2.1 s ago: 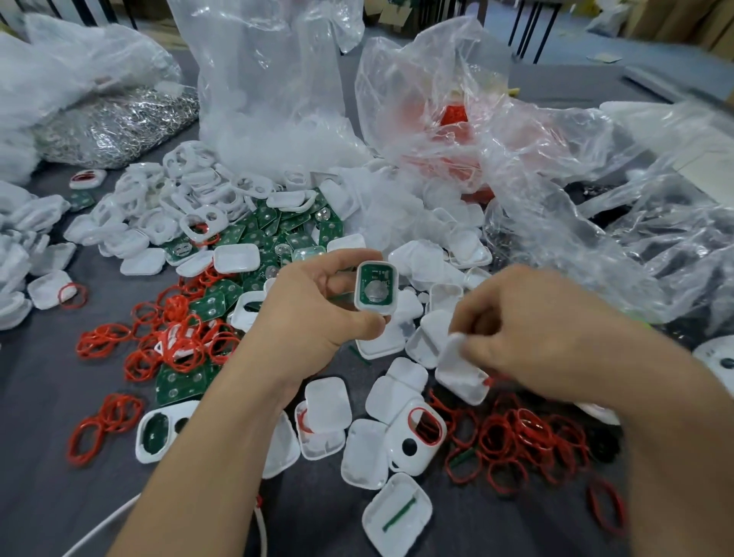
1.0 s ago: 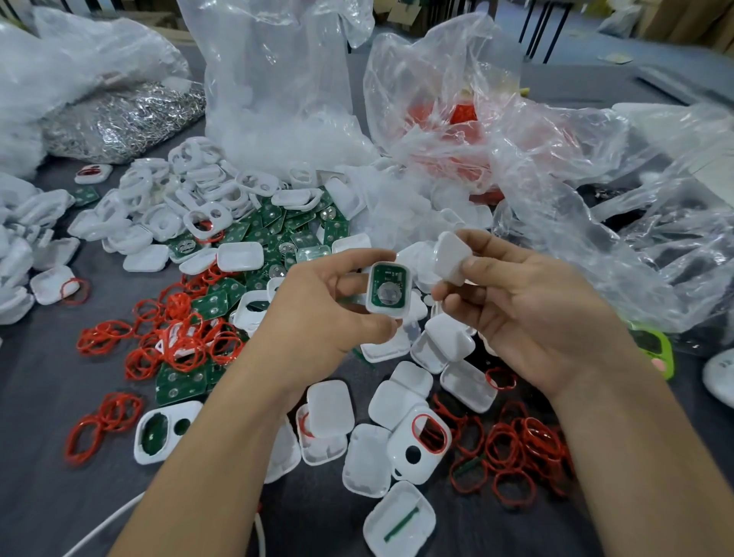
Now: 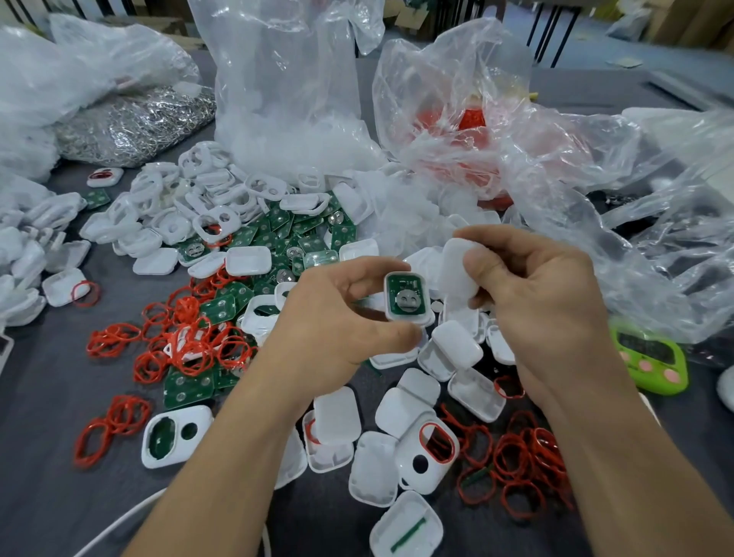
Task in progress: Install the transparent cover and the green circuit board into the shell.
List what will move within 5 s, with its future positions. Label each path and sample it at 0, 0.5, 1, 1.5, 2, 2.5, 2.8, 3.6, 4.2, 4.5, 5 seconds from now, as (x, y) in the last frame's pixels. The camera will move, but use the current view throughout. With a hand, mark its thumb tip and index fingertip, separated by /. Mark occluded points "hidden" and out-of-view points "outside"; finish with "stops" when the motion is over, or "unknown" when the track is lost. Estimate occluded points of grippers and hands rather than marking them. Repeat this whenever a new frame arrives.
white shell with green circuit board: (407, 296) (409, 304) (405, 302) (404, 305) (410, 304) (401, 308) (402, 313) (411, 279) (408, 279) (421, 279) (415, 300)
white back cover: (461, 269) (435, 286) (421, 303) (417, 306) (411, 300) (401, 305) (402, 310) (411, 274) (402, 276) hidden hidden
left hand: (416, 337)/(412, 273) (416, 349)/(426, 278) (421, 343)/(433, 264) (419, 344)/(426, 268) (420, 308)/(415, 267) (396, 287)/(419, 275) (399, 287)/(417, 292) (408, 284)/(434, 273) (406, 288)/(395, 312) (409, 282)/(392, 262) (406, 298)/(428, 272)
right hand: (464, 247)/(455, 236) (441, 262)/(443, 258) (426, 275)/(419, 264) (417, 278)/(411, 265) (410, 277)/(421, 274) (408, 293)/(411, 287) (402, 291)/(409, 289) (413, 292)/(412, 270) (402, 279)/(405, 252) (410, 274)/(393, 256) (413, 293)/(386, 297)

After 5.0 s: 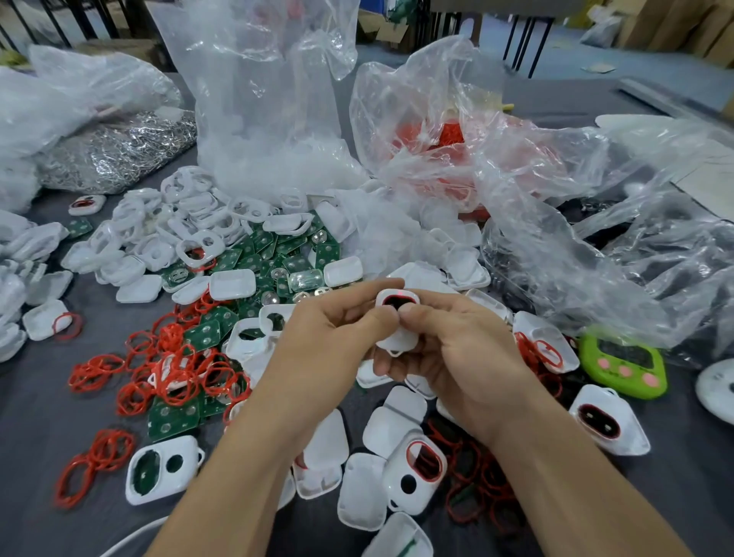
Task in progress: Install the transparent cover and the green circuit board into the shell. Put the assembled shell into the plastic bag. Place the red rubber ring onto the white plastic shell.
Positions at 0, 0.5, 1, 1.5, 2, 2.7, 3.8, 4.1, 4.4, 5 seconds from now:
white shell with green circuit board: (397, 318) (386, 317) (443, 330) (710, 491) hidden outside hidden hidden hidden hidden
left hand: (388, 316)/(408, 290) (386, 308)/(396, 283) (375, 283)/(388, 276) (637, 434)/(709, 441) outside outside (715, 325)/(676, 243) (500, 314)/(508, 240) (408, 309)/(408, 259) (339, 304)/(363, 278)
right hand: (394, 311)/(367, 317) (378, 349)/(357, 328) (432, 344)/(429, 324) (677, 512)/(665, 472) unknown

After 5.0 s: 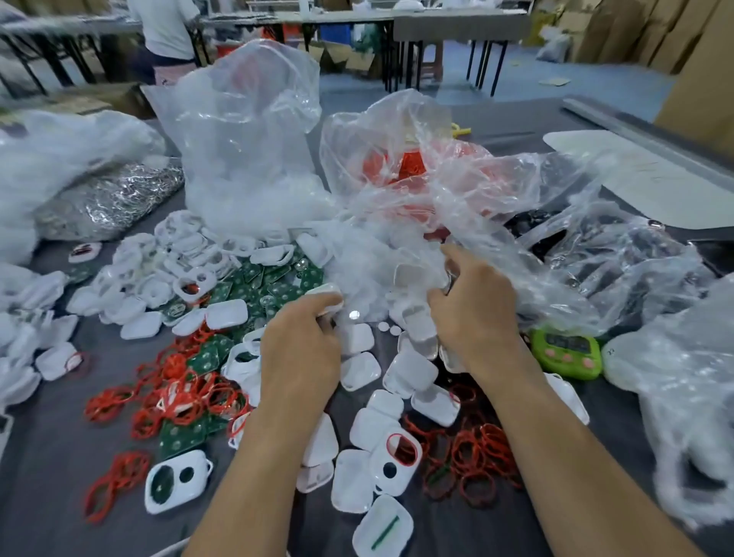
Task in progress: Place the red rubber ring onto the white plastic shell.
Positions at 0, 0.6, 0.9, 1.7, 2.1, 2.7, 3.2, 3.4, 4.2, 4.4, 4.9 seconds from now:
white front shell with cutouts: (326, 297) (314, 286) (288, 293) (318, 308) (321, 308) (361, 338) (365, 337) (370, 333) (377, 332) (372, 334) (376, 343)
red rubber ring: hidden hidden hidden hidden hidden (463, 321) (430, 321) (398, 321) hidden hidden hidden
left hand: (322, 320)/(341, 296) (312, 294)/(330, 290) (297, 297)/(275, 267) (332, 330)/(318, 282) (330, 304)/(333, 310) (367, 321)/(369, 320) (374, 328)/(372, 316) (383, 330)/(378, 312) (374, 319)/(375, 311) (374, 322)/(369, 316) (383, 332)/(375, 321)
right hand: (435, 292)/(436, 251) (360, 308)/(349, 279) (344, 342)/(337, 347) (328, 311)/(316, 287) (400, 289)/(390, 306) (454, 327)/(452, 310) (425, 333)/(423, 315) (398, 326)/(392, 317) (384, 330)/(381, 318) (381, 333)/(380, 320) (379, 335)/(378, 338)

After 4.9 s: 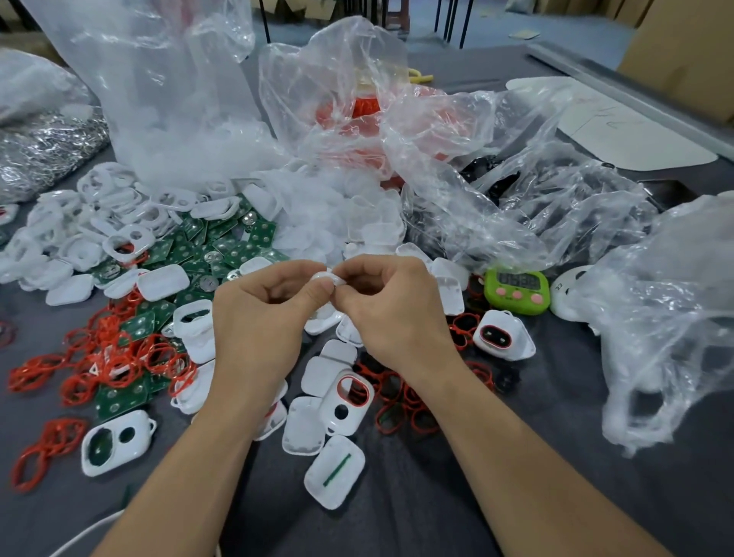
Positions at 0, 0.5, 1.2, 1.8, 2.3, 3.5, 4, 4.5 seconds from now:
white front shell with cutouts: (326, 289) (329, 288) (341, 284) (328, 283) (335, 288) (329, 290) (316, 288) (305, 284)
red rubber ring: hidden hidden (347, 261) (336, 271) (341, 283) (331, 286) (315, 282) (304, 279)
left hand: (332, 277)/(323, 267) (324, 288)/(323, 269) (342, 285)/(334, 259) (334, 291)/(327, 264) (336, 287)/(331, 260) (330, 301)/(327, 266) (321, 294)/(318, 264) (314, 291)/(309, 255)
right hand: (329, 282)/(328, 285) (332, 299)/(332, 275) (351, 268)/(337, 266) (334, 286)/(339, 248) (339, 289)/(324, 271) (327, 284)/(334, 277) (318, 284)/(318, 275) (322, 292)/(310, 269)

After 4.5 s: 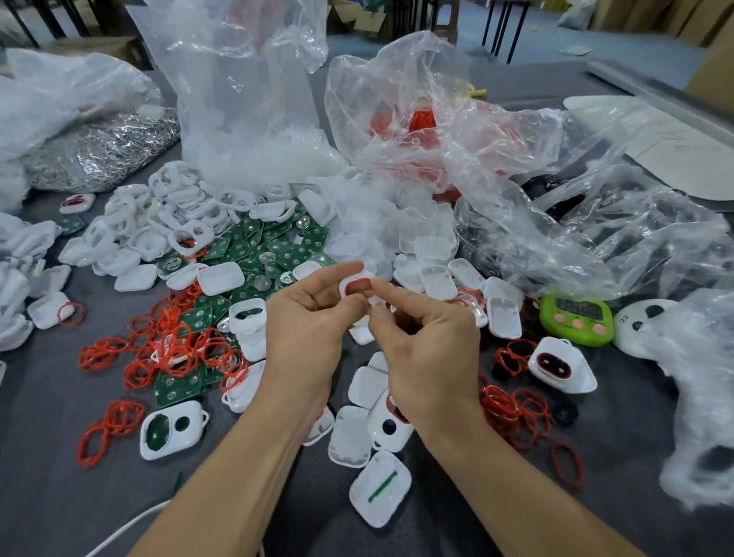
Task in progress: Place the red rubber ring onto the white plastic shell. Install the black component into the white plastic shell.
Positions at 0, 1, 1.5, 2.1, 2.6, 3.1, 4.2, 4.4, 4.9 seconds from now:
white front shell with cutouts: (360, 293) (374, 298) (372, 307) (381, 304) (364, 294) (228, 262) (364, 284) stops
red rubber ring: (360, 287) (375, 297) (377, 299) (385, 296) (364, 285) hidden (365, 275) stops
left hand: (368, 300)/(367, 264) (388, 309)/(385, 275) (388, 308)/(384, 275) (370, 291)/(378, 273) (376, 282)/(383, 267) (238, 246)/(255, 242) (385, 291)/(391, 271) stops
right hand: (377, 302)/(367, 278) (389, 293)/(390, 293) (381, 291)/(379, 299) (389, 294)/(387, 296) (373, 302)/(352, 286) (357, 269)/(342, 254) (528, 229)/(519, 240) (543, 224)/(534, 238) (571, 238)/(557, 250)

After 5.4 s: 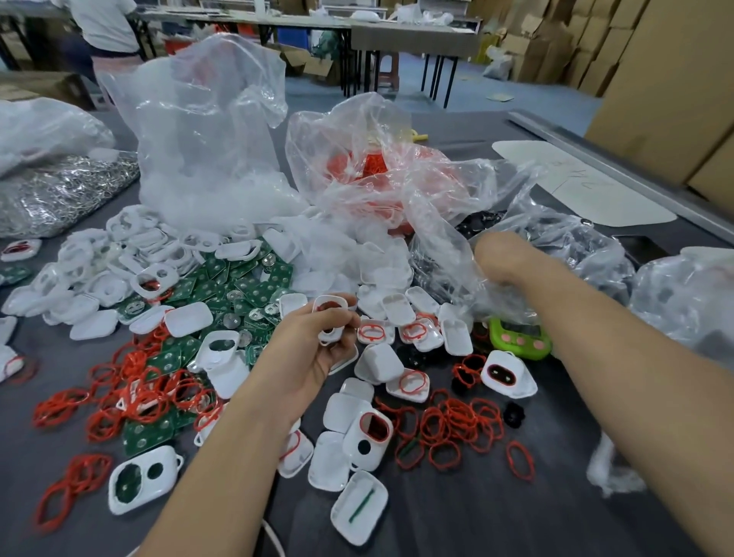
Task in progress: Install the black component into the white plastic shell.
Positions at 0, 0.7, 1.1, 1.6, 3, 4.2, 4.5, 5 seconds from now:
white front shell with cutouts: (330, 317) (335, 318) (327, 308) (325, 302) (355, 309) (354, 309) (359, 315) (350, 310)
small black oval component: hidden hidden (370, 286) (369, 292) (357, 303) (356, 301) (359, 301) (350, 303)
left hand: (350, 318)/(356, 303) (350, 318)/(358, 305) (349, 320)/(344, 289) (336, 308)/(346, 281) (357, 313)/(375, 301) (352, 307)/(377, 295) (357, 312)/(387, 302) (339, 306)/(365, 296)
right hand: (499, 263)/(488, 274) (433, 360)/(403, 360) (376, 287)/(370, 282) (368, 284)/(371, 291) (365, 300)/(363, 294) (365, 302)/(361, 302) (362, 303)/(361, 306) (355, 301)/(357, 301)

